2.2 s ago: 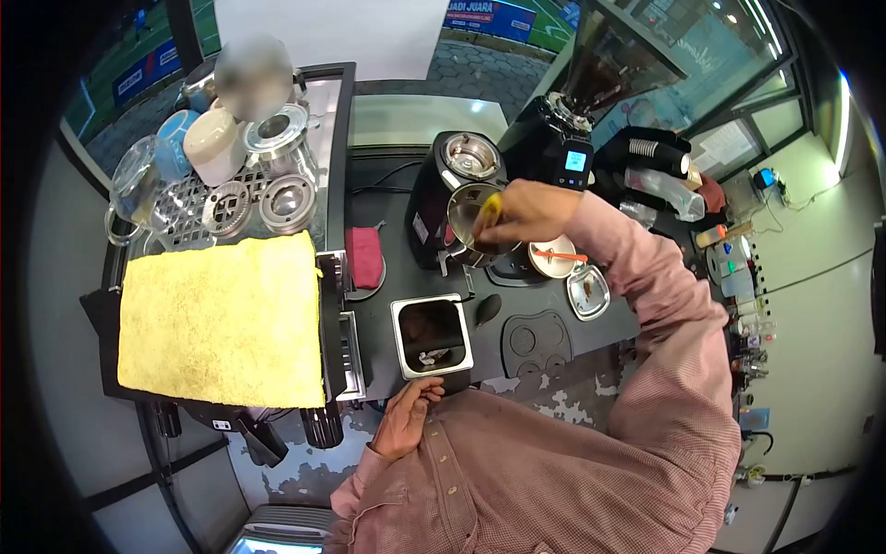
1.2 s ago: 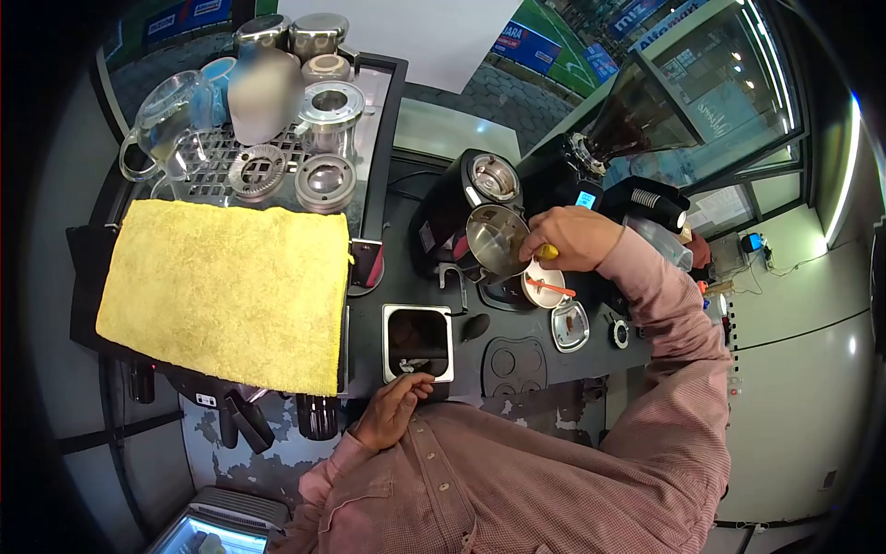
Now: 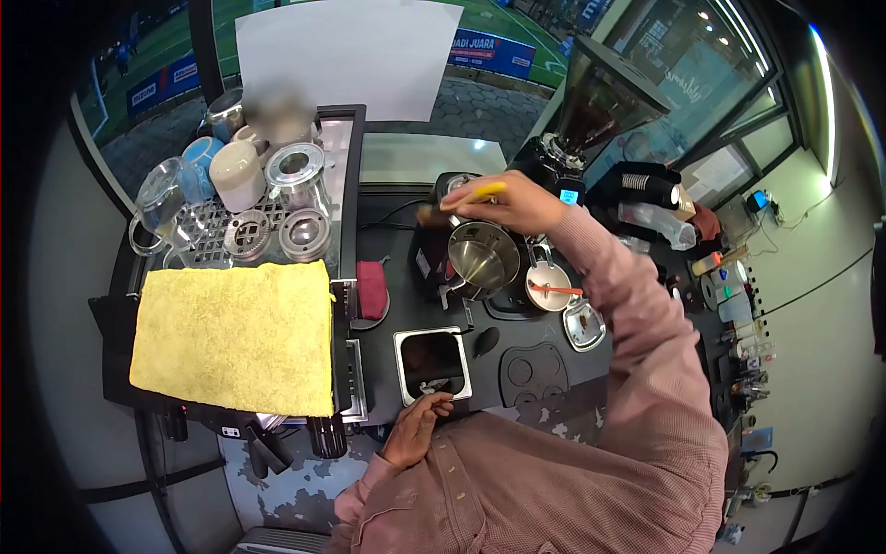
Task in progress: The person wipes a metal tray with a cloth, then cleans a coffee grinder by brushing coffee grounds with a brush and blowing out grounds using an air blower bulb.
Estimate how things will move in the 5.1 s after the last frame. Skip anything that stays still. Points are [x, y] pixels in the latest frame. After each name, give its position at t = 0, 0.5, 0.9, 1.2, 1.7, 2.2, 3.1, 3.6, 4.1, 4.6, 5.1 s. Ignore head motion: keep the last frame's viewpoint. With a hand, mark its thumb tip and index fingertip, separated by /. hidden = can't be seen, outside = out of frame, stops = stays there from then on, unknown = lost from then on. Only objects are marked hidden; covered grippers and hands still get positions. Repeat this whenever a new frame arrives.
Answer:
yellow-handled brush: [461, 201] [477, 147] [493, 151] [502, 161] [467, 173] [471, 167] [484, 175] [472, 169] [473, 171] [472, 167] [480, 155]
left hand: [433, 410]/[447, 397] [408, 423]/[426, 406] [407, 422]/[422, 404] [408, 418]/[423, 402] [412, 417]/[427, 399] [407, 417]/[423, 399] [424, 416]/[435, 402] [425, 420]/[437, 403] [415, 419]/[428, 405] [416, 414]/[429, 400] [413, 411]/[427, 397]
right hand: [468, 205]/[458, 192] [471, 155]/[478, 157] [487, 151]/[496, 153] [491, 165]/[492, 166] [461, 182]/[473, 180] [462, 173]/[477, 170] [475, 180]/[474, 188] [461, 176]/[474, 189] [469, 178]/[479, 178] [466, 170]/[472, 171] [471, 154]/[480, 164]

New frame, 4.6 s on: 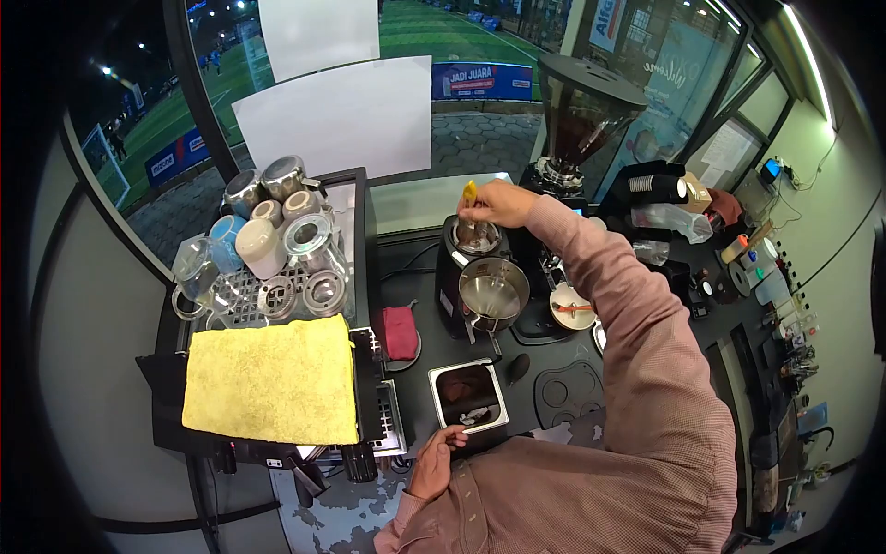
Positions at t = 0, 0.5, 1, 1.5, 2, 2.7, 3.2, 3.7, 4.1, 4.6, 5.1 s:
yellow-handled brush: [469, 208] [475, 194] [478, 199] [491, 193] [484, 212] [479, 209] [490, 215] [492, 331] [545, 305] [531, 330] [536, 327]
left hand: [444, 441]/[460, 429] [441, 439]/[458, 426] [447, 438]/[464, 426] [448, 439]/[464, 426] [452, 436]/[467, 425] [445, 439]/[461, 428] [452, 439]/[466, 426] [455, 368]/[454, 333] [501, 383]/[470, 344] [505, 369]/[485, 341] [465, 364]/[461, 353]
right hand: [463, 211]/[471, 211] [465, 195]/[477, 203] [464, 209]/[475, 221] [483, 199]/[484, 204] [480, 216]/[481, 216] [474, 201]/[481, 211] [483, 211]/[490, 218] [490, 329]/[482, 335] [561, 278]/[540, 294] [541, 310]/[523, 326] [537, 321]/[530, 325]

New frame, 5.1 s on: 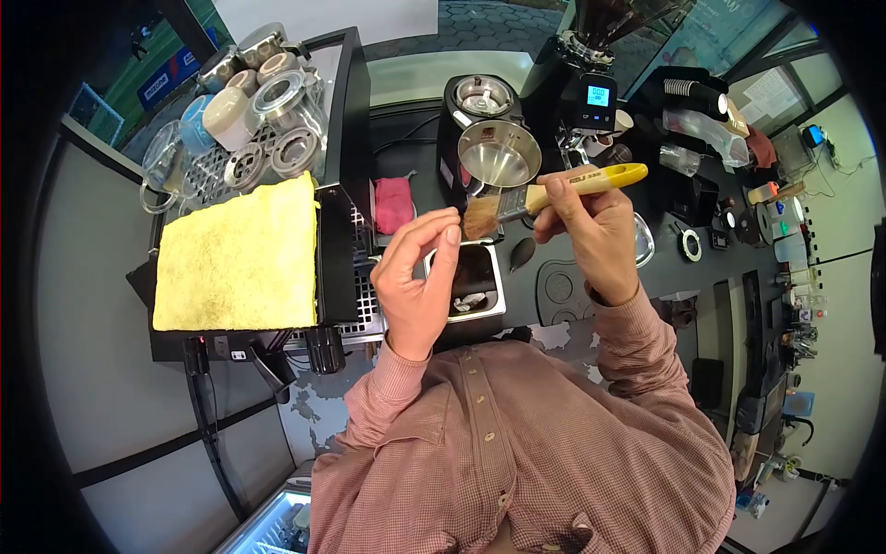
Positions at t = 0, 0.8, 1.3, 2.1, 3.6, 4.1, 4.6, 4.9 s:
yellow-handled brush: [547, 194] [576, 98] [489, 75] [494, 171] [552, 230] stops
black rubber air blower bulb: [522, 252] [522, 252] [522, 252] [522, 252] [524, 258] [533, 204] [543, 126] [549, 67]
left hand: [453, 231]/[450, 218] [452, 282]/[450, 259] [416, 321]/[421, 306] [439, 305]/[415, 263] [486, 370]/[499, 367] [547, 372]/[535, 317] [620, 295]/[577, 203] [541, 122]/[474, 86]
right hand: [548, 184]/[539, 191] [577, 94]/[569, 86] [490, 77]/[497, 71] [500, 158]/[488, 160] [530, 260]/[519, 241] [490, 375]/[481, 341] [530, 286]/[519, 255] [533, 99]/[529, 69]

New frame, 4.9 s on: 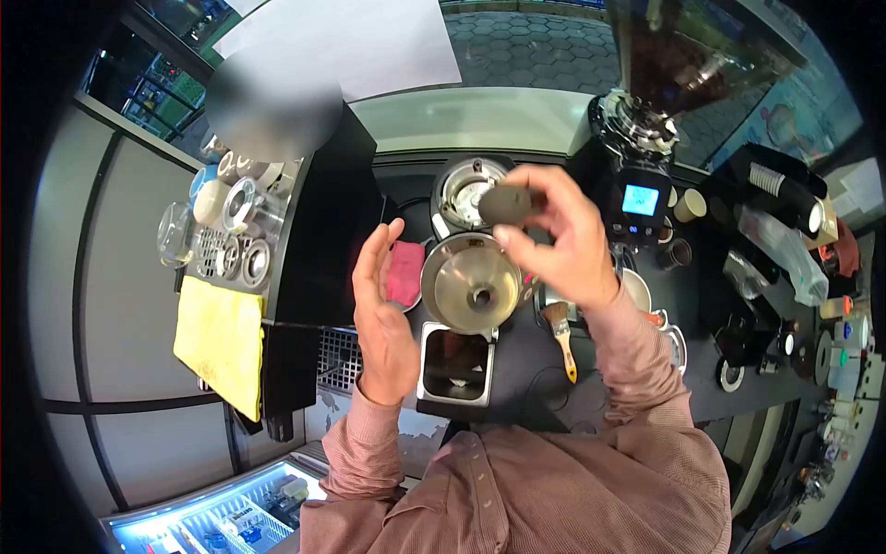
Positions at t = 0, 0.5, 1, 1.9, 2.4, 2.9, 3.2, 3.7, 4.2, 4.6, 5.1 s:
black rubber air blower bulb: [507, 205] [457, 184] [462, 175] [457, 184] [471, 165] [490, 168] [478, 161] [478, 174] [463, 164] [467, 174] [463, 181]
left hand: [420, 342]/[399, 233] [389, 226]/[418, 180] unknown
right hand: [498, 237]/[505, 184] [465, 198]/[459, 168] [471, 186]/[463, 165] [468, 192]/[460, 169] [479, 176]/[473, 153] [496, 177]/[493, 155] [487, 171]/[482, 147] [487, 183]/[480, 162] [473, 171]/[463, 151] [479, 184]/[467, 162] [471, 188]/[463, 166]

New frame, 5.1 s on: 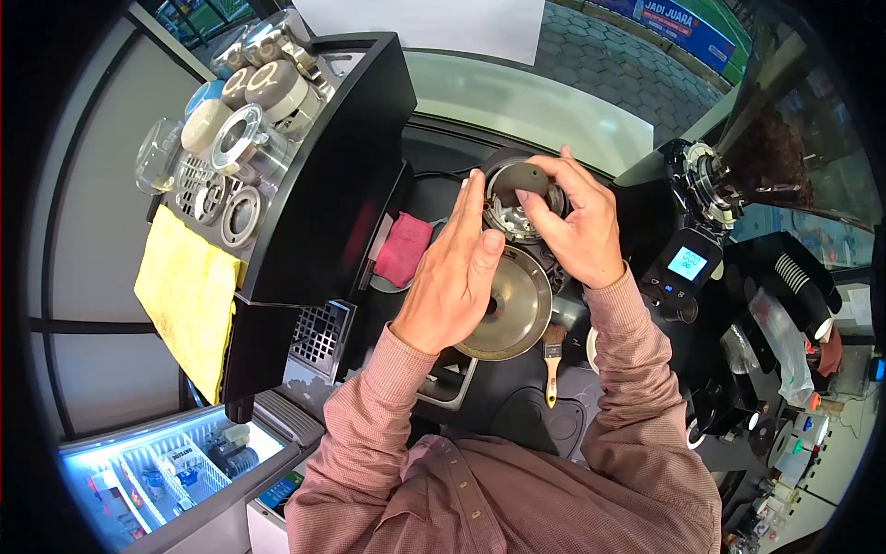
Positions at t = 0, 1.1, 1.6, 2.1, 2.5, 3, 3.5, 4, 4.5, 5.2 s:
yellow-handled brush: [552, 364] [552, 364] [552, 364] [552, 364] [552, 364] [552, 364] [554, 367] [585, 393] [478, 366] [487, 346]
black rubber air blower bulb: [522, 184] [532, 195] [556, 184] [546, 191] [555, 185] [587, 335] [443, 444] [382, 449] [357, 451] [369, 443]
right hand: [529, 195]/[529, 167] [539, 209]/[538, 181] [562, 197]/[566, 171] [551, 202]/[554, 176] [547, 214]/[568, 171] [569, 368]/[595, 302] [546, 381]/[566, 373] [594, 426]/[592, 405] [512, 399]/[476, 368] [509, 373]/[479, 357]

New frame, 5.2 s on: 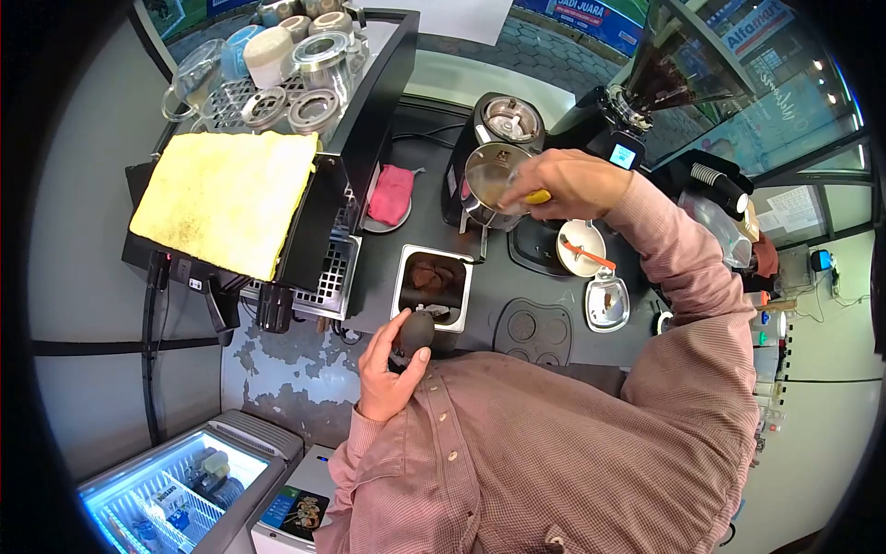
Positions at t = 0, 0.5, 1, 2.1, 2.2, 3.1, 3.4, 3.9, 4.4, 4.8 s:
yellow-handled brush: [515, 197] [504, 192] [502, 195] [499, 163] [501, 181] [522, 160] [543, 170] [571, 296] [552, 323] [552, 323]
black rubber air blower bulb: [415, 332] [428, 331] [439, 328] [467, 318] [465, 319] [469, 318] [476, 312] [502, 325] [433, 359] [409, 352]
left hand: [424, 349]/[404, 311] [436, 346]/[417, 308] [448, 346]/[431, 311] [474, 336]/[461, 299] [473, 335]/[458, 299] [474, 334]/[460, 299] [482, 331]/[463, 291] [501, 344]/[495, 299] [432, 380]/[425, 338] [409, 374]/[398, 335]
right hand: [535, 212]/[512, 205] [517, 205]/[505, 199] [506, 209]/[507, 203] [506, 174]/[493, 170] [509, 193]/[497, 191] [522, 172]/[528, 172] [545, 178]/[540, 170] [577, 273]/[569, 290] [547, 298]/[544, 297] [409, 362]/[408, 333]

